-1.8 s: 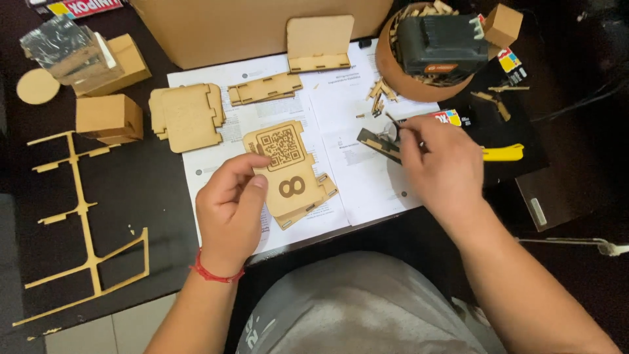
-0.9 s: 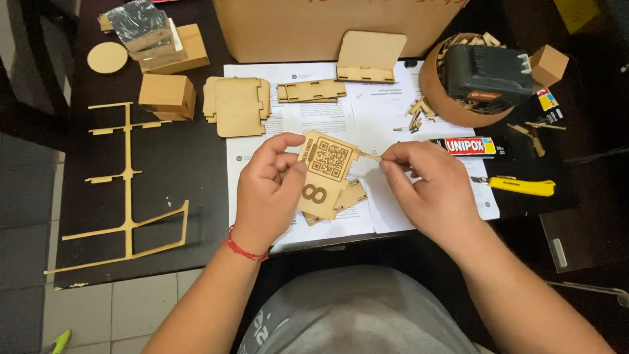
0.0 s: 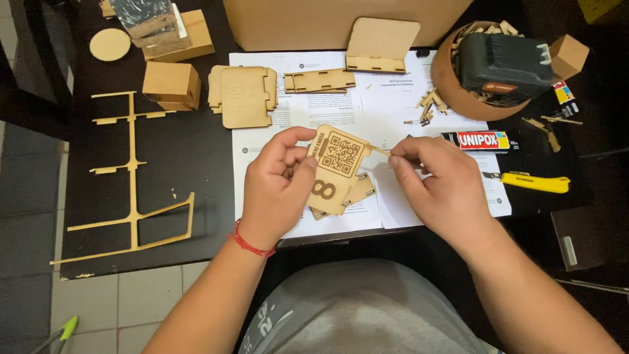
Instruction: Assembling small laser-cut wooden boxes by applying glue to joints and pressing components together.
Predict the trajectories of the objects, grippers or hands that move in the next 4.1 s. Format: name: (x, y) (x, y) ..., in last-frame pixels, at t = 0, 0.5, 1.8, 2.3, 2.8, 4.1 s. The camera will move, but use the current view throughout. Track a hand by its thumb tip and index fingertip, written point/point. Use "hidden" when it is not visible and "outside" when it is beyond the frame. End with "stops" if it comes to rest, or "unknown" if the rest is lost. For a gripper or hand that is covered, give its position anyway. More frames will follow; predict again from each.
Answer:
thin wooden glue stick: (381, 151) (383, 151) (387, 153) (386, 156) (381, 180) (369, 181)
right hand: (399, 158)/(394, 154) (403, 159)/(398, 156) (403, 156)/(394, 157) (406, 156)/(394, 158) (397, 180)/(390, 176) (384, 186)/(378, 184)

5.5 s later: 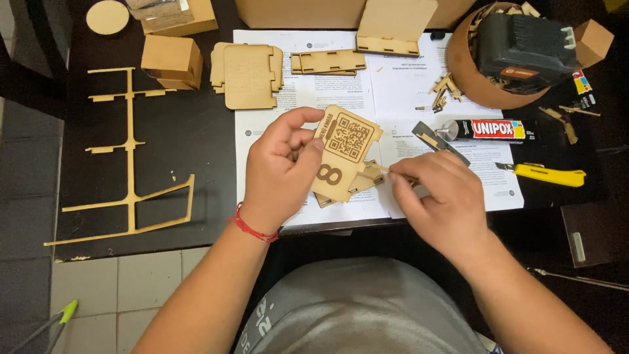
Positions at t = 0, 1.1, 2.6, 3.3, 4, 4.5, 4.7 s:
thin wooden glue stick: (381, 170) (462, 130) (435, 137) (440, 152) (371, 198) (357, 205) (362, 204)
right hand: (396, 173)/(390, 172) (477, 143)/(475, 144) (444, 148)/(441, 154) (459, 169)/(445, 173) (390, 203)/(378, 203) (374, 207)/(364, 208) (379, 203)/(368, 204)

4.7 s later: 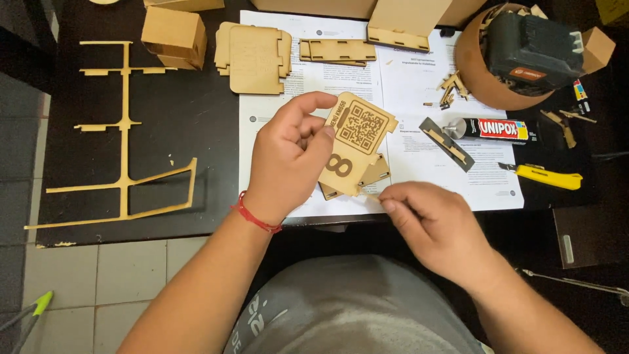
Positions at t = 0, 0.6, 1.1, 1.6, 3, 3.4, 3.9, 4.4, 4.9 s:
wooden panel with QR code and number 8: (354, 144) (354, 142) (354, 143) (348, 146) (305, 139) (307, 145) (301, 136) (292, 126) (382, 159)
thin wooden glue stick: (371, 198) (364, 197) (383, 183) (407, 168) (369, 76) (365, 63) (536, 125) (470, 161) (475, 164)
left hand: (323, 132)/(333, 102) (322, 133)/(334, 102) (322, 132)/(333, 103) (315, 128)/(327, 103) (305, 131)/(361, 138) (305, 132)/(362, 143) (289, 121)/(351, 129) (291, 115)/(325, 105) (350, 138)/(366, 124)
right hand: (390, 197)/(377, 198) (384, 198)/(374, 200) (401, 188)/(388, 188) (424, 174)/(414, 164) (406, 58)/(378, 61) (410, 30)/(391, 30) (545, 133)/(544, 127) (482, 164)/(476, 156) (499, 158)/(501, 139)

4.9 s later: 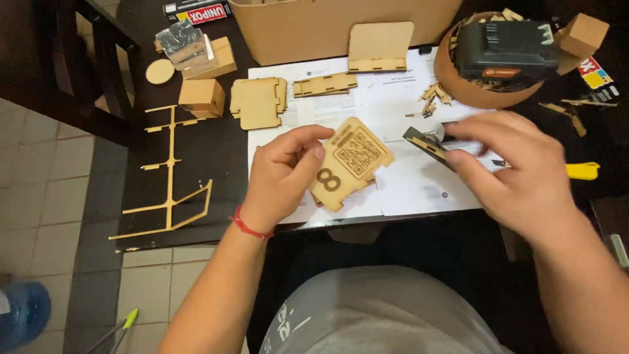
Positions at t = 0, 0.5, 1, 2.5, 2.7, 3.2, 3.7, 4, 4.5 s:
wooden panel with QR code and number 8: (347, 163) (343, 168) (359, 201) (344, 186) stops
left hand: (316, 150)/(329, 137) (324, 159)/(328, 146) (323, 232)/(325, 239) (325, 197)/(327, 178) (324, 198)/(326, 178) (324, 198)/(326, 180) (324, 196)/(326, 180) (323, 196)/(326, 182) (324, 198)/(326, 185)
right hand: (450, 150)/(447, 134) (368, 147)/(368, 141) (409, 211)/(413, 217) (369, 169)/(357, 165) (369, 169)/(357, 165) stops

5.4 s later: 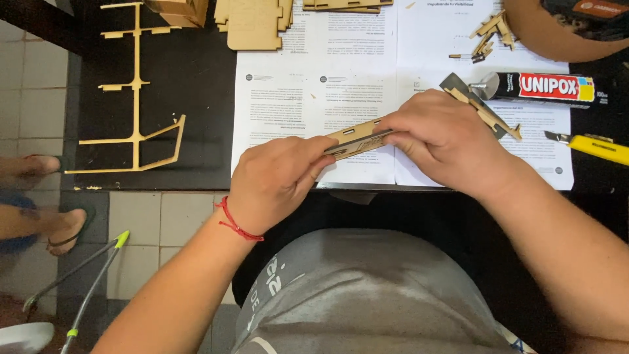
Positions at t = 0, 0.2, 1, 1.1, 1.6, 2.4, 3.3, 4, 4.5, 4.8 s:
wooden panel with QR code and number 8: (358, 145) (358, 143) (359, 145) (356, 141) (336, 108) (377, 152) (435, 277) (421, 279) (367, 273) (355, 319)
slotted wooden base strip: (356, 138) (356, 138) (357, 147) (355, 145) (344, 129) (379, 177) (419, 275) (408, 279) (363, 282) (361, 315)
left hand: (329, 156)/(335, 139) (329, 156)/(335, 138) (332, 154)/(331, 139) (327, 149)/(327, 137) (298, 115)/(304, 102) (307, 147)/(326, 114) (401, 317)/(383, 233) (397, 313)/(372, 219) (344, 336)/(327, 211) (277, 293)/(357, 228)
right hand: (385, 136)/(376, 129) (384, 137)/(376, 129) (383, 141)/(375, 110) (387, 148)/(393, 87) (388, 150)/(389, 127) (394, 191)/(422, 77) (437, 296)/(489, 220) (432, 306)/(468, 234) (388, 295)/(386, 245) (375, 312)/(346, 285)

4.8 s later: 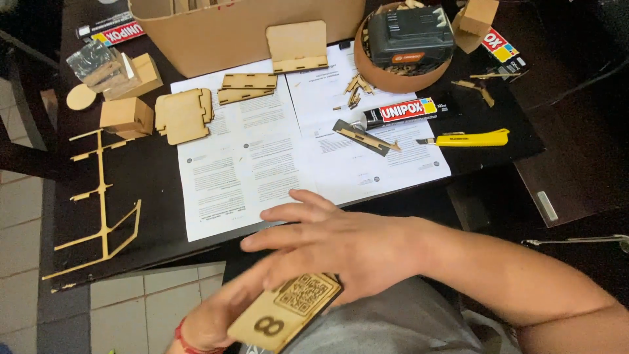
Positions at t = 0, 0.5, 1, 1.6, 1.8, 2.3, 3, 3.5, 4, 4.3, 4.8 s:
wooden panel with QR code and number 8: (287, 310) (279, 294) (230, 173) (230, 169) (229, 170) (242, 172) (240, 172) (241, 172) (239, 171) stops
slotted wooden base strip: (310, 319) (307, 297) (252, 164) (247, 162) (246, 163) (252, 164) (251, 165) (252, 165) (250, 163) stops
small wooden scrap sliver: hidden hidden (350, 88) (340, 84) (320, 77) (240, 132) (239, 135) (248, 150) (256, 171) (260, 182) (269, 196)
left hand: (209, 296)/(283, 243) (244, 322)/(303, 252) (214, 190)/(237, 143) (217, 183)/(238, 138) (216, 181)/(238, 136) (238, 186)/(237, 140) (236, 187)/(238, 140) (234, 186)/(239, 139) (234, 187)/(237, 140) stops
right hand: (309, 304)/(270, 280) (342, 280)/(293, 228) (377, 92)/(366, 91) (359, 75)/(356, 83) (333, 74)/(342, 77) (249, 130)/(243, 130) (247, 132)/(243, 134) (257, 147)/(255, 151) (268, 171)/(265, 172) (270, 182)/(268, 184) (277, 196)/(278, 198)

